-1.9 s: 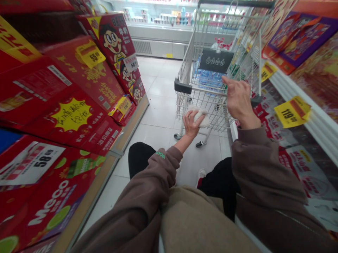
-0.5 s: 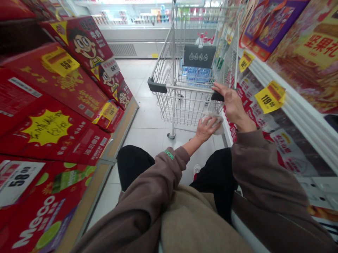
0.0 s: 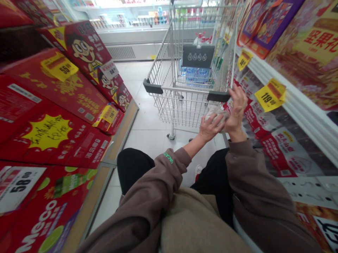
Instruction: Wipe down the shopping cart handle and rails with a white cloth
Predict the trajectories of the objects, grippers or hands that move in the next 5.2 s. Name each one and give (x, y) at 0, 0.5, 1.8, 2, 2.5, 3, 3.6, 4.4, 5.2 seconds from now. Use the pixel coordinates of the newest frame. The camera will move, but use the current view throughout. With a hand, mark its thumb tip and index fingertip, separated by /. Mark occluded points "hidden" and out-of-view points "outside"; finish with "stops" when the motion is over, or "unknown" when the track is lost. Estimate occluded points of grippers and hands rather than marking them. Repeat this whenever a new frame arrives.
white cloth: (217, 117) (206, 119) (167, 113) (158, 101) (165, 103) (189, 106) (217, 125) (180, 116) (162, 112)
left hand: (219, 126)/(222, 123) (207, 123)/(210, 121) (171, 111)/(171, 108) (161, 103)/(161, 98) (168, 102)/(168, 98) (195, 107)/(196, 103) (219, 128)/(224, 126) (190, 117)/(191, 117) (169, 114)/(170, 113)
right hand: (239, 110)/(227, 90) (225, 121)/(218, 105) (218, 120)/(210, 107) (218, 119)/(212, 106) (226, 100)/(223, 87) (243, 100)/(230, 83) (249, 109)/(238, 90) (240, 119)/(232, 103) (194, 120)/(193, 106)

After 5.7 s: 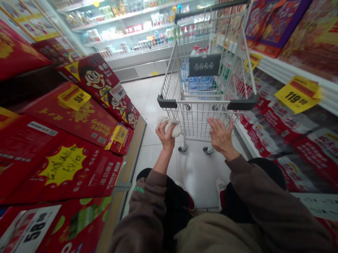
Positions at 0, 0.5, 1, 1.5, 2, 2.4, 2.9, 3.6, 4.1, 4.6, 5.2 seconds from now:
white cloth: (170, 127) (173, 132) (180, 138) (168, 129) (173, 130) (175, 135) (188, 135) (181, 138) (187, 134) (185, 134) (190, 138)
left hand: (173, 126)/(174, 125) (176, 132)/(178, 129) (183, 139)/(183, 135) (169, 134)/(171, 129) (173, 136)/(175, 129) (179, 139)/(180, 134) (190, 135)/(190, 133) (184, 139)/(181, 133) (188, 136)/(181, 131) (188, 136)/(181, 130) (189, 143)/(193, 135)
right hand: (211, 131)/(208, 118) (213, 130)/(207, 122) (216, 128)/(208, 123) (216, 128)/(208, 123) (220, 127)/(213, 123) (218, 128)/(211, 123) (215, 129)/(206, 124) (215, 130)/(207, 125) (213, 130)/(205, 125) stops

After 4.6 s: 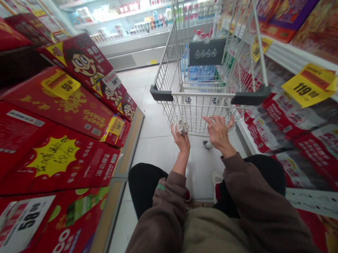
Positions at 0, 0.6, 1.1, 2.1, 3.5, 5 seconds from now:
white cloth: (182, 127) (187, 132) (192, 128) (201, 131) (229, 129) (225, 139)
metal shopping cart: (207, 74) (208, 75) (207, 75) (207, 75) (212, 73) (217, 74)
left hand: (185, 130)/(177, 124) (186, 137)/(189, 129) (190, 132)/(192, 124) (202, 133)/(207, 130) (230, 134)/(235, 130) (221, 139)/(229, 134)
right hand: (209, 125)/(202, 118) (210, 126)/(203, 119) (209, 126)/(203, 119) (216, 124)/(204, 121) (261, 129)/(239, 115) (261, 128)/(243, 115)

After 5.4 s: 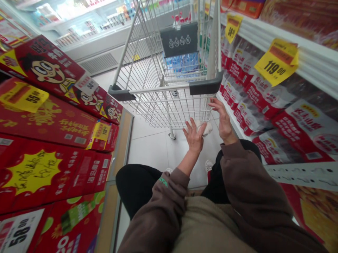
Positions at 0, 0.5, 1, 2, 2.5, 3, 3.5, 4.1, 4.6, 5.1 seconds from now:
white cloth: (203, 129) (189, 127) (174, 132) (194, 133) (181, 133) (170, 131) (159, 133) (152, 130) (156, 126) hidden
metal shopping cart: (173, 65) (174, 68) (173, 67) (174, 69) (174, 69) (176, 67) (177, 68) (178, 69) (181, 69) (182, 69)
left hand: (197, 134)/(203, 125) (186, 134)/(184, 121) (179, 129)/(169, 126) (191, 134)/(196, 129) (178, 136)/(178, 128) (171, 134)/(173, 128) (159, 136)/(161, 129) (155, 135)/(150, 128) (157, 130)/(154, 124) unknown
right hand: (224, 117)/(210, 106) (223, 117)/(209, 107) (224, 117)/(209, 107) (226, 116)/(212, 106) (194, 133)/(194, 120) (189, 126)/(188, 114) (191, 124)/(192, 114) (193, 125)/(193, 115) (196, 124)/(197, 114) (198, 124)/(200, 114)

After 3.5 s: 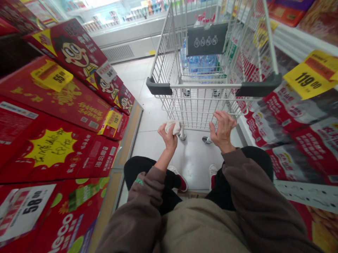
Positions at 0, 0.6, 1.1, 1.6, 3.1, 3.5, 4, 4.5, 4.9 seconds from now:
white cloth: (172, 128) (165, 124) (170, 121) hidden (186, 137) (181, 132) (183, 136) (175, 130) (169, 126)
metal shopping cart: (209, 65) (209, 67) (212, 67) (214, 67) (217, 67) (216, 67) (215, 67) (211, 68) (207, 66)
left hand: (172, 131)/(175, 125) (167, 130)/(163, 122) (170, 126)/(167, 119) unknown
right hand: (211, 124)/(213, 114) (213, 125)/(215, 115) (216, 125)/(219, 115) (218, 125)/(222, 115) (200, 134)/(195, 122) (199, 136)/(193, 122) (198, 136)/(192, 123) (196, 130)/(186, 121) (193, 124)/(183, 119)

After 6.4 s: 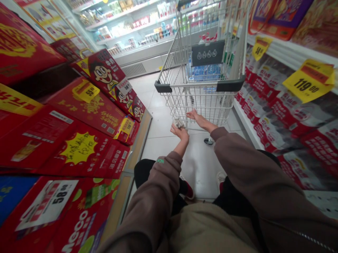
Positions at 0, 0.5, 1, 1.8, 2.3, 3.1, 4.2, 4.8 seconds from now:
white cloth: (179, 124) (190, 124) (204, 125) (228, 123) (237, 110) (217, 110) (203, 104) (188, 98)
metal shopping cart: (202, 71) (202, 70) (203, 68) (207, 66) (208, 67) (208, 63) (207, 63) (206, 68)
left hand: (183, 129)/(178, 121) (192, 130)/(189, 121) (203, 131)/(208, 123) (231, 131)/(232, 131) (235, 118)/(242, 116) (223, 114)/(226, 113) (208, 105)/(211, 103) (193, 103)/(200, 100)
right hand: (193, 107)/(185, 114) (212, 115)/(203, 113) (233, 115)/(221, 112) (260, 110)/(242, 107) (269, 112)/(252, 106) (274, 104)/(254, 100) (243, 77)/(230, 84) (245, 84)/(233, 90)

